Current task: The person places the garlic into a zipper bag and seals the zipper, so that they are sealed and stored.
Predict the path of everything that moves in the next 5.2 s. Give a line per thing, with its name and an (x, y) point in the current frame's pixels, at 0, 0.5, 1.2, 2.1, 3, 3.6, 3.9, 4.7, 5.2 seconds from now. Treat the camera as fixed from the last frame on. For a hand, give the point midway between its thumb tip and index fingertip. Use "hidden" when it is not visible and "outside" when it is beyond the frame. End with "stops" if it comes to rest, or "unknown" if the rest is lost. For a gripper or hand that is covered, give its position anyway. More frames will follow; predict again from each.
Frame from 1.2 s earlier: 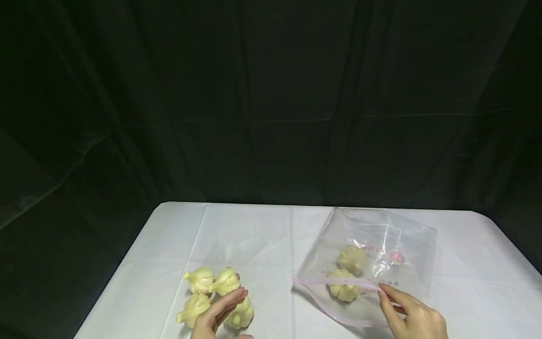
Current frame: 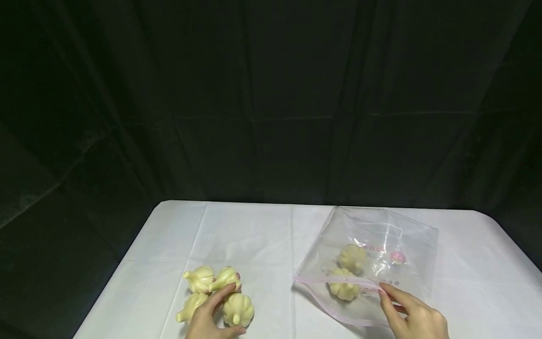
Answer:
garlic bulb: (239, 310) (241, 312) (244, 317) (255, 317) (275, 315) (295, 320) (299, 323) (327, 314) (339, 311)
left hand: (253, 299) (257, 301) (257, 309) (267, 308) (287, 307) (306, 310) (311, 312) (335, 307) (348, 306)

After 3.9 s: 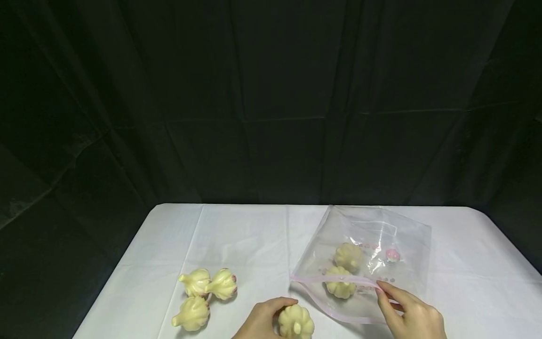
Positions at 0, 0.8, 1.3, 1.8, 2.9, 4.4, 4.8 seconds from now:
garlic bulb: (340, 282) (340, 282) (340, 282) (340, 278) (344, 265) hidden (345, 252)
garlic bulb: (296, 323) (324, 313) (337, 310) (338, 307) (350, 295) hidden hidden
garlic bulb: (348, 256) (348, 256) (348, 256) (348, 256) (351, 245) hidden (353, 233)
left hand: (308, 312) (332, 306) (345, 305) (346, 300) (361, 292) unknown

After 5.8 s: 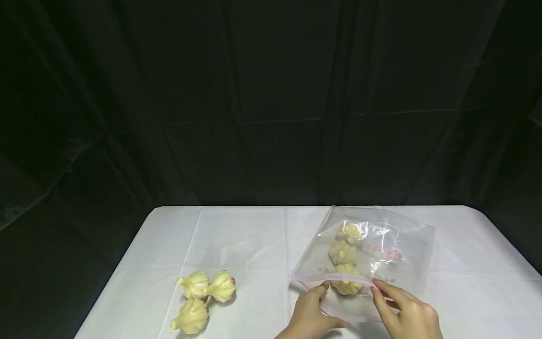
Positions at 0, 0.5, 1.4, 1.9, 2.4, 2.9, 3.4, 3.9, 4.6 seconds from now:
left hand: (345, 295) (337, 303) (295, 300) (278, 300) (251, 299) (236, 301) (213, 295) (199, 295) (209, 303)

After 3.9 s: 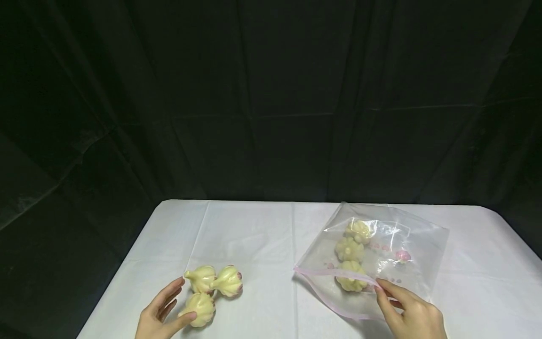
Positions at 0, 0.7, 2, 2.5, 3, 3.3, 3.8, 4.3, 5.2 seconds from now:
garlic bulb: (200, 309) (199, 307) (201, 310) (206, 314) (219, 316) (227, 316) (244, 315) (262, 315) (301, 318)
left hand: (205, 284) (215, 292) (222, 301) (225, 303) (236, 304) (241, 304) (258, 303) (277, 304) (313, 306)

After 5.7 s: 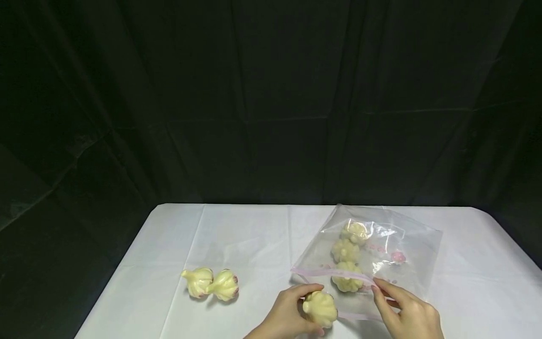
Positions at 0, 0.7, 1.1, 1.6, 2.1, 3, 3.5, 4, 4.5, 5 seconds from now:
garlic bulb: (347, 277) (347, 277) (349, 276) (351, 275) (354, 271) (358, 270) stops
garlic bulb: (321, 309) (337, 303) (340, 301) (345, 299) (347, 295) (349, 294) (349, 291) (347, 292) (344, 291) (343, 290)
left hand: (331, 303) (346, 297) (351, 296) (357, 294) (356, 292) (356, 294) (356, 287) (355, 291) (346, 291) (331, 301)

